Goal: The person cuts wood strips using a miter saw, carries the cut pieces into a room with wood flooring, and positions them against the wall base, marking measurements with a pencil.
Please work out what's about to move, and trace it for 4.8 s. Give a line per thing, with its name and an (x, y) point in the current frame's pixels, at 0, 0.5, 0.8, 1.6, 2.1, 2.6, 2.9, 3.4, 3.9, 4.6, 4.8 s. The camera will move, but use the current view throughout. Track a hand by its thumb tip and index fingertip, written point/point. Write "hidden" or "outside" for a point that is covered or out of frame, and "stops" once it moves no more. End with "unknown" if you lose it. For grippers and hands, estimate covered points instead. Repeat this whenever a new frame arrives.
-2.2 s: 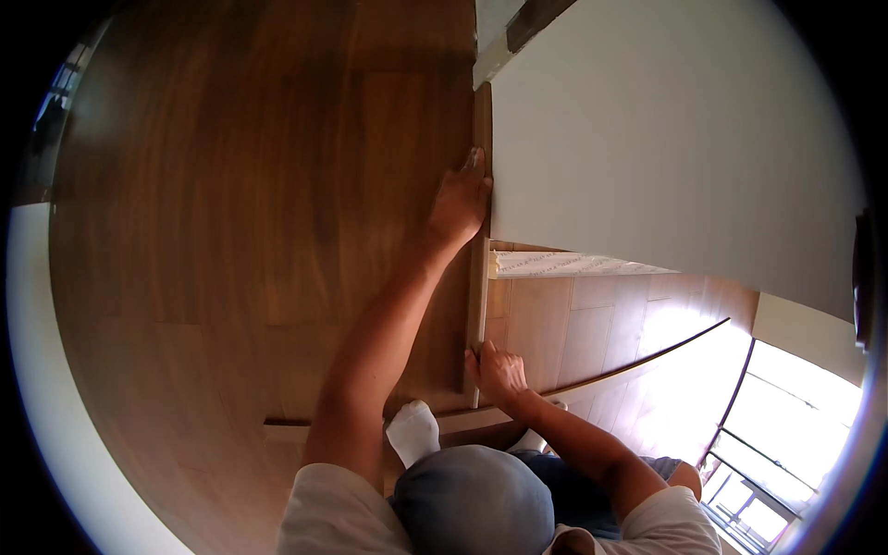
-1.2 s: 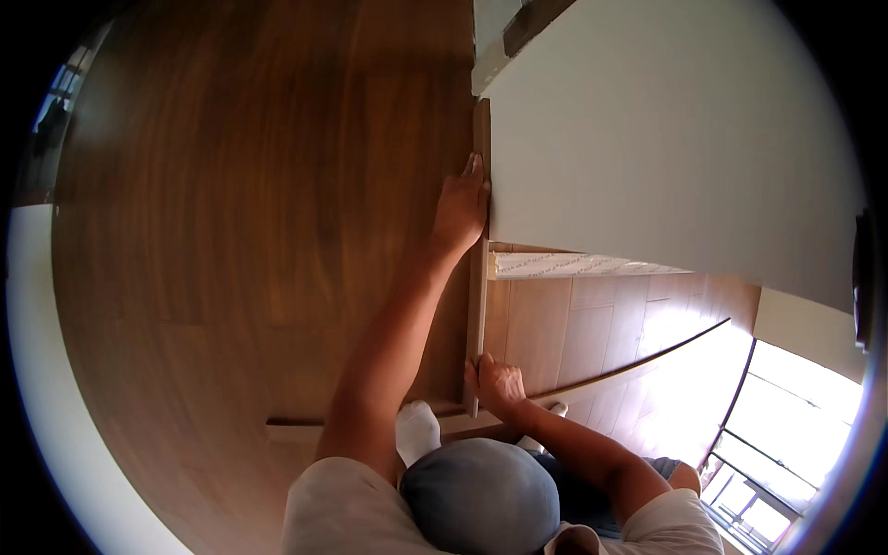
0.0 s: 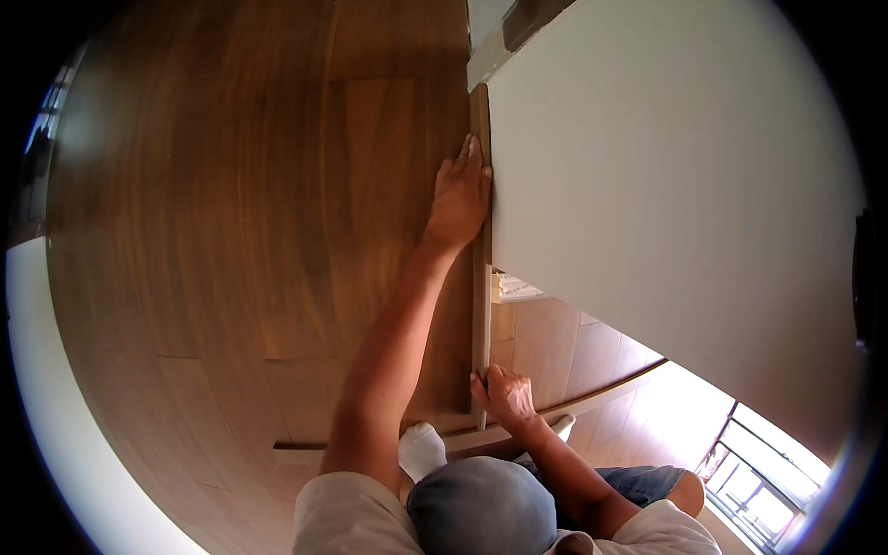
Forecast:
right hand: (475, 378)/(492, 384) (472, 377)/(489, 385) (474, 376)/(490, 385) (475, 371)/(496, 380) (448, 423)/(437, 429) (536, 311)/(505, 304) (503, 283)/(500, 284) stops

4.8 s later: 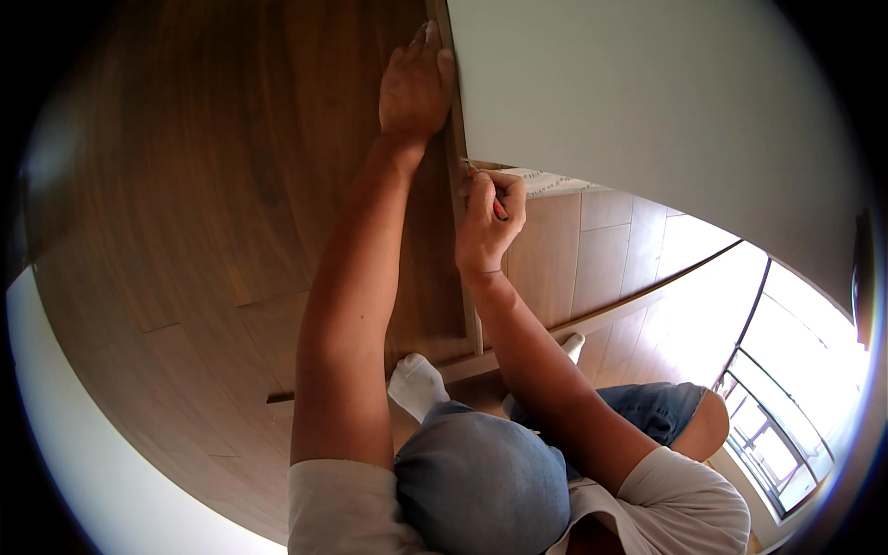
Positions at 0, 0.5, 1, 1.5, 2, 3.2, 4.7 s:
medium-length brown baseboard strip: (457, 169) (458, 170) (457, 171) (459, 173) (440, 173) (533, 304) (543, 315)
long brown baseboard with white printed backing: (572, 185) (572, 185) (572, 185) (572, 185) (572, 185) (572, 185) (699, 228)
small red pencil: (498, 207) (500, 206) (499, 207) (491, 217) (484, 227) (587, 281) (621, 277)
left hand: (448, 51)/(433, 25) (449, 50)/(437, 23) (446, 50)/(436, 24) (448, 53)/(437, 26) (398, 79)/(392, 54) (400, 368)/(378, 348) (454, 188)/(452, 158)
right hand: (484, 176)/(481, 180) (485, 176)/(483, 180) (484, 177)/(481, 181) (495, 197)/(490, 195) (454, 251)/(470, 243) (579, 312)/(588, 288) (606, 310)/(617, 289)

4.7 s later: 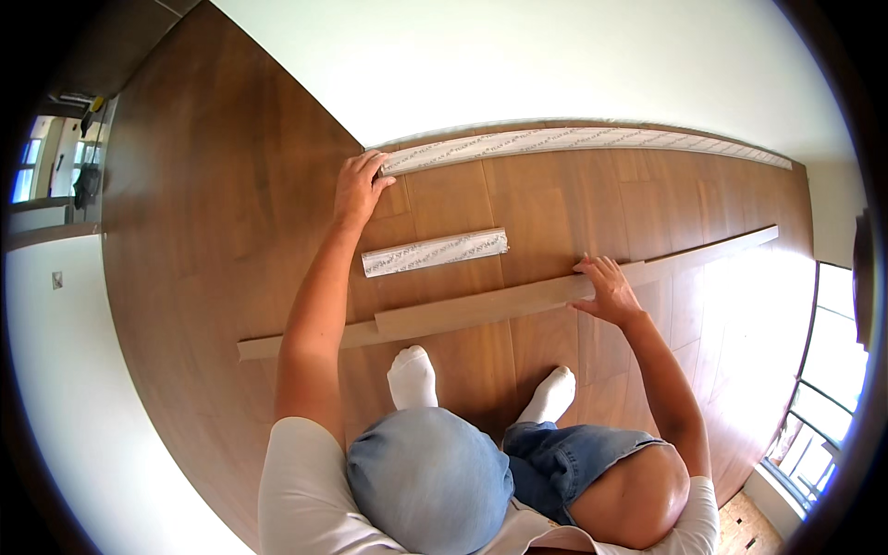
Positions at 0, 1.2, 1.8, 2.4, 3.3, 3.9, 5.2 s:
long brown baseboard with white printed backing: (597, 137) (570, 127) (566, 128) (581, 128) (575, 122) (549, 127) (566, 130)
small red pencil: (586, 257) hidden hidden (627, 136) (632, 146) (652, 137) (654, 140)
left hand: (393, 179)/(384, 155) (371, 152)/(361, 150) (361, 157)/(357, 157) (352, 160)/(347, 158) stops
right hand: (577, 299)/(581, 269) (608, 115)/(608, 118) (603, 116)/(602, 118) (593, 118)/(623, 128) (614, 127)/(626, 134) (634, 119)/(645, 129) (637, 119)/(637, 123)

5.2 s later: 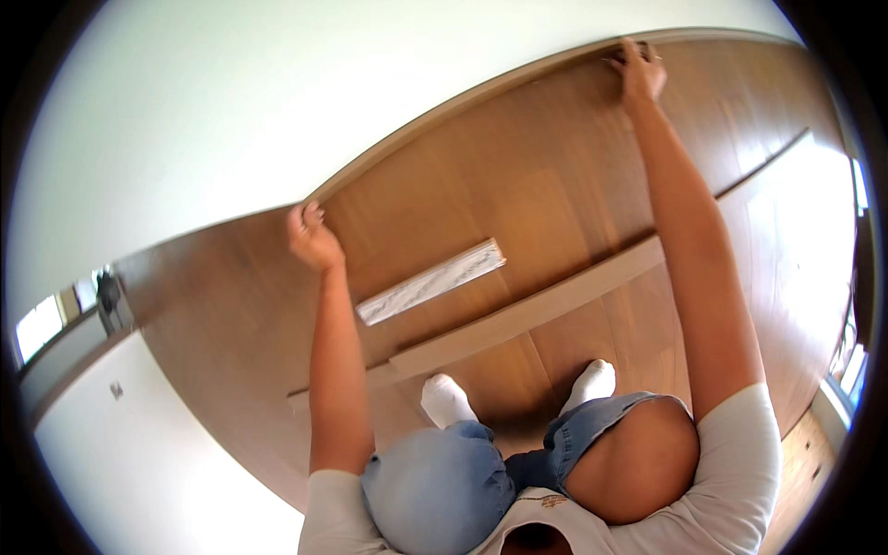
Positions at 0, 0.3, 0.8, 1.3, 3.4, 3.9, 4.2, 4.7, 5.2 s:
long brown baseboard with white printed backing: (548, 65) (544, 66) (534, 68) (532, 68) (585, 44) (590, 56) (595, 85) (570, 60) (564, 52)
small red pencil: (655, 58) (656, 58) (657, 57) (658, 56) hidden hidden (689, 72) (680, 53) hidden
left hand: (308, 206)/(308, 203) (311, 206)/(313, 204) (310, 210)/(308, 206) (305, 207)/(304, 204) (296, 214)/(296, 214) (304, 228)/(300, 226) (324, 249)/(325, 245) (298, 219)/(302, 219) (310, 214)/(305, 215)
right hand: (625, 37)/(627, 41) (623, 36)/(637, 38) (617, 38)/(627, 37) (618, 36)/(637, 36) (641, 23)/(649, 32) (644, 40)/(644, 47) (664, 57)/(664, 58) (649, 35)/(652, 39) (642, 30)/(648, 34)

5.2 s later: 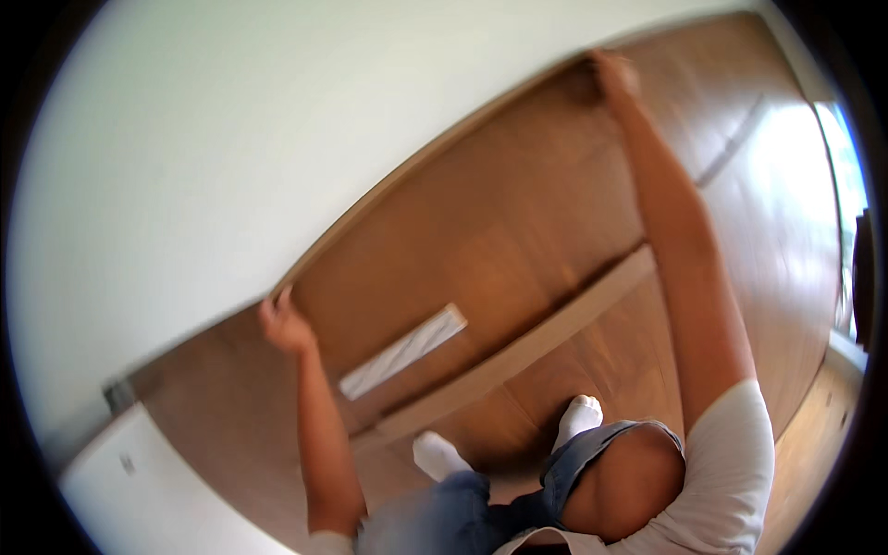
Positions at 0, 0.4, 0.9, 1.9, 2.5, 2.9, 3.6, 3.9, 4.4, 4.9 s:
long brown baseboard with white printed backing: (506, 97) (482, 120) (502, 109) (507, 104) (511, 100) (518, 98) (503, 101) (484, 96) (570, 56) (570, 56)
small red pencil: hidden hidden hidden hidden (633, 65) (631, 66) (614, 92) (657, 177) (681, 334) (675, 331)
left hand: (284, 290)/(280, 290) (298, 272)/(288, 284) (302, 273)/(298, 270) (281, 283)/(275, 282) (278, 283)/(273, 279) (276, 286)/(272, 283) (283, 280)/(270, 276) (281, 281)/(264, 280) (388, 345)/(360, 319) (406, 357)/(392, 333)
right hand: (586, 53)/(593, 54) (617, 45)/(618, 47) (632, 49)/(620, 51) (594, 52)/(596, 56) (598, 54)/(601, 55) (594, 52)/(603, 54) (580, 82)/(600, 83) (625, 192)/(643, 167) (665, 333)/(665, 326) (657, 330)/(659, 326)

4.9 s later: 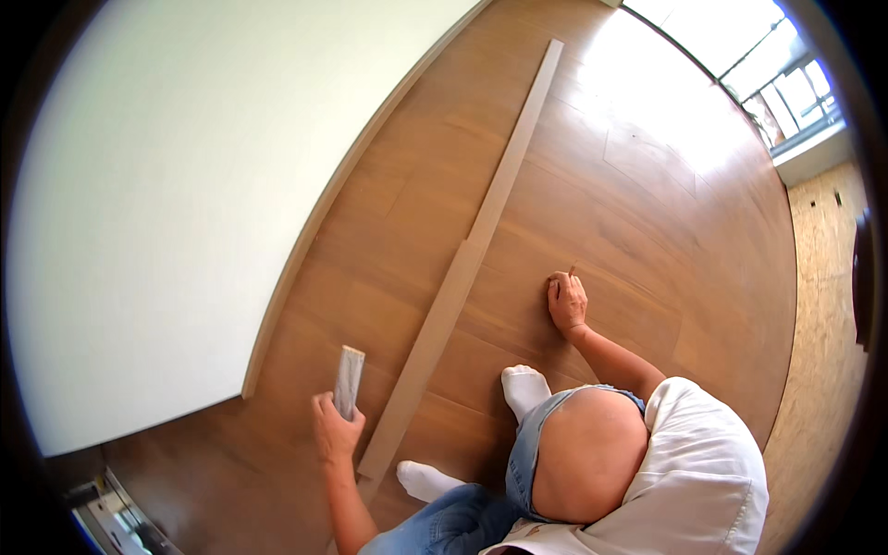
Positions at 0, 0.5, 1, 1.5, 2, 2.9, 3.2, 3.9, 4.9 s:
medium-length brown baseboard strip: (423, 358) (423, 358) (429, 343) (422, 323) (488, 282) hidden hidden hidden outside
long brown baseboard strip: (483, 229) (483, 229) (481, 227) (491, 204) (581, 110) hidden hidden outside outside
short baseboard offcut with white printed backing: (346, 395) (397, 399) (398, 406) (378, 414) (371, 488) hidden hidden hidden outside
left hand: (353, 410)/(332, 395) (413, 412)/(384, 393) (406, 413)/(383, 402) (390, 435)/(366, 407) (392, 504)/(344, 456) unknown
right hand: (555, 282)/(555, 279) (556, 287)/(556, 283) (554, 287)/(554, 284) (553, 297)/(553, 290) (553, 284)/(553, 278) (778, 238)/(770, 244) (731, 25)/(724, 34) outside outside

